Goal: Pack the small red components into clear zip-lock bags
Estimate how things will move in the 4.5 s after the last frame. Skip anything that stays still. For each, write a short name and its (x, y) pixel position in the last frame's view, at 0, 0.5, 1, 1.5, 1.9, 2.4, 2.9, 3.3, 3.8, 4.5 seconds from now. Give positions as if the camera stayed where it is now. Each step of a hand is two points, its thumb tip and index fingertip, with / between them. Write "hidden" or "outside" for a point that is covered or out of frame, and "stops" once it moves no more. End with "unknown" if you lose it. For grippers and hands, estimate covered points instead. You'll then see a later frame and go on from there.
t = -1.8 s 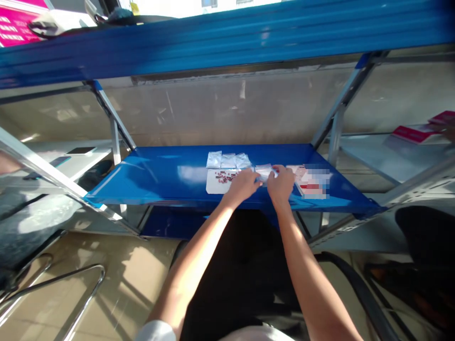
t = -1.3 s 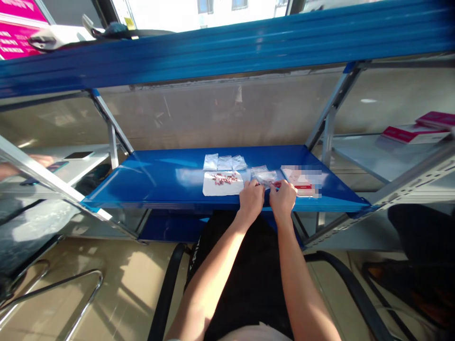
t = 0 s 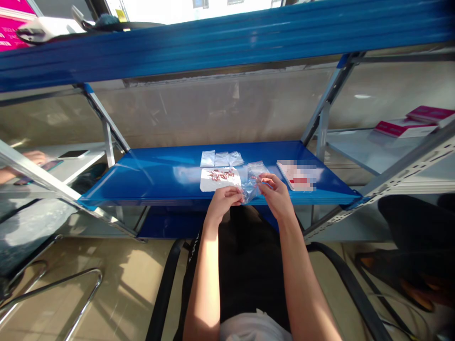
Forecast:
small clear zip-lock bag: (250, 190) (250, 190) (247, 198) (246, 195) (248, 194) (247, 190) (243, 189) (241, 190) stops
left hand: (246, 194)/(244, 194) (248, 190)/(245, 190) (253, 192)/(251, 191) (247, 191)/(248, 194) (246, 192)/(248, 194) (241, 188)/(242, 191) (242, 187)/(248, 183) (239, 185)/(241, 183) (238, 190)/(237, 186) (237, 195)/(236, 187)
right hand: (257, 183)/(259, 178) (252, 181)/(252, 182) (247, 187)/(248, 191) (244, 187)/(244, 192) (248, 187)/(247, 192) (252, 185)/(249, 189) (244, 185)/(246, 191) (251, 181)/(245, 182) (251, 184)/(249, 181) (251, 182)/(249, 184)

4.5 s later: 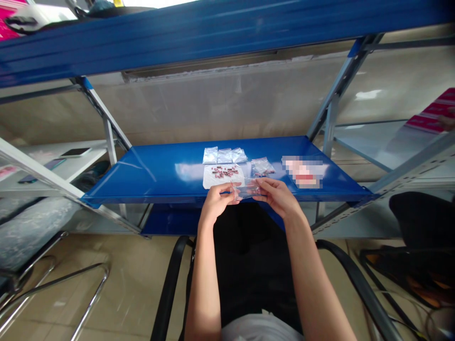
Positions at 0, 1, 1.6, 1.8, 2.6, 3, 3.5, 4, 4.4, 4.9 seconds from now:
small clear zip-lock bag: (246, 190) (239, 176) (227, 169) (228, 169) (230, 164) (232, 165) (241, 154) (247, 168) (242, 165) (227, 150)
left hand: (242, 193)/(241, 185) (234, 184)/(232, 179) (221, 178)/(222, 174) (224, 178)/(225, 178) (225, 177)/(227, 176) (224, 176)/(227, 174) (228, 169)/(225, 164) (235, 171)/(237, 170) (240, 165)/(231, 157) (220, 156)/(221, 145)
right hand: (257, 179)/(255, 181) (247, 177)/(251, 176) (234, 164)/(232, 169) (236, 164)/(235, 169) (237, 170)/(234, 159) (235, 171)/(236, 172) (239, 164)/(241, 165) (254, 161)/(255, 161) (247, 160)/(251, 159) (235, 155)/(231, 154)

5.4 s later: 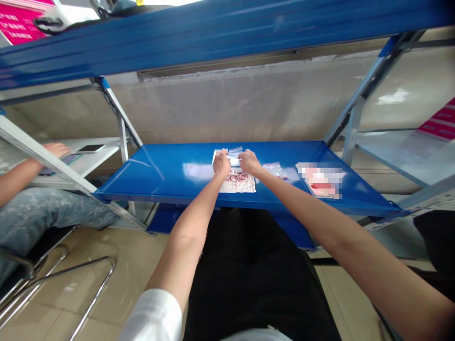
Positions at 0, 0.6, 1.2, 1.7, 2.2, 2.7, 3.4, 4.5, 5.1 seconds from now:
small clear zip-lock bag: (274, 170) (277, 174) (279, 180) (280, 185) (272, 196) (269, 195) (265, 203) (270, 201) (261, 191)
left hand: (227, 160)/(229, 155) (274, 185)/(274, 183) (273, 187)/(278, 182) (273, 179)/(265, 169) (263, 189)/(259, 183) (266, 194)/(264, 196) (269, 193)/(266, 197) (268, 197)/(270, 203) (259, 190)/(256, 191)
right hand: (241, 161)/(236, 161) (288, 177)/(287, 176) (285, 181)/(287, 185) (290, 190)/(292, 192) (285, 193)/(281, 191) (274, 184)/(273, 183) (268, 200)/(268, 197) (273, 197)/(269, 202) (267, 192)/(267, 198)

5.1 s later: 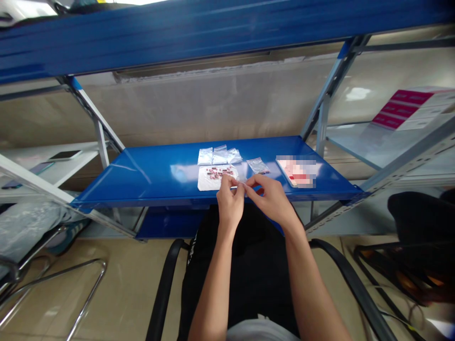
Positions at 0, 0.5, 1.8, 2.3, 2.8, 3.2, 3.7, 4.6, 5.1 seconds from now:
small clear zip-lock bag: (243, 186) (243, 188) (243, 189) (242, 188) (231, 169) (227, 173) (227, 171) (231, 158) (229, 166)
left hand: (240, 184)/(237, 186) (237, 190)/(250, 191) (236, 191)/(240, 186) (238, 188)/(241, 188) (224, 180)/(224, 173) (227, 181)/(227, 178) (227, 180)/(228, 179) (223, 173)/(223, 166) (226, 169)/(227, 165)
right hand: (246, 186)/(247, 191) (249, 183)/(253, 189) (253, 180)/(251, 181) (251, 188)/(253, 187) (239, 165)/(239, 168) (235, 168)/(234, 173) (232, 171)/(230, 167) (232, 163)/(236, 165) (237, 163)/(236, 160)

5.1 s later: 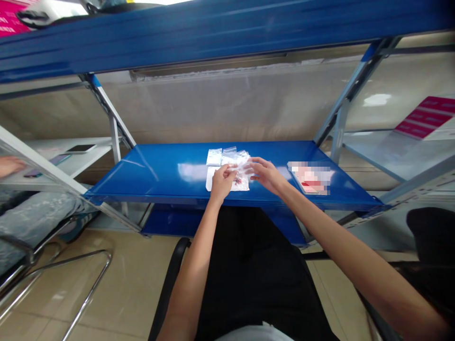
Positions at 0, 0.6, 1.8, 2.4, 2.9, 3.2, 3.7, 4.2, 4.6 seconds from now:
small clear zip-lock bag: (242, 169) (248, 156) stops
small clear zip-lock bag: (271, 173) (271, 173) (268, 169) (274, 178) (267, 186) (268, 193) (271, 196) (273, 197) (270, 200)
left hand: (237, 172)/(238, 168) (246, 167)/(239, 153) (259, 166)/(261, 163) (265, 184)/(263, 169) (259, 186)/(250, 176) (253, 185)/(247, 175) (259, 197)/(257, 196) (270, 194)/(264, 195) (267, 197)/(262, 197)
right hand: (249, 166)/(247, 163) (250, 162)/(255, 160) (270, 160)/(265, 156) (274, 185)/(269, 178) (263, 188)/(268, 176) (263, 194)/(260, 183) (264, 187)/(265, 177) (264, 189)/(261, 192) (262, 191)/(261, 199)

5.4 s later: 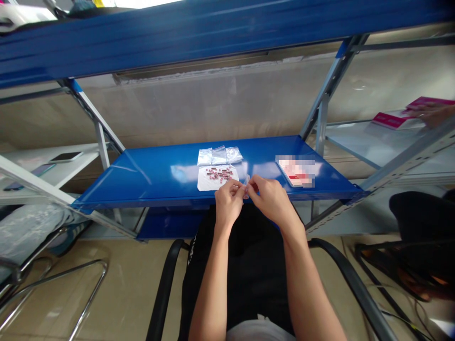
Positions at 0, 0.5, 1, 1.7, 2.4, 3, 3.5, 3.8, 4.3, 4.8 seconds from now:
small clear zip-lock bag: (246, 188) (245, 185) (238, 183) (240, 186) (238, 187) (232, 181) (211, 171) (209, 172) (209, 171) (211, 167)
left hand: (246, 187)/(246, 191) (241, 188)/(250, 186) (237, 186)/(239, 178) (237, 189)/(235, 180) (236, 191)/(234, 181) (227, 183)/(226, 180) (204, 179)/(205, 171) (207, 181)/(206, 171) (209, 182)/(208, 176) (207, 180)/(208, 176)
right hand: (250, 186)/(250, 191) (251, 183)/(251, 190) (254, 174)/(253, 179) (252, 183)/(250, 185) (243, 193)/(242, 188) (239, 186)/(243, 184) (220, 165)/(217, 171) (217, 167)/(215, 173) (219, 171)/(212, 169) (218, 169)/(215, 163)

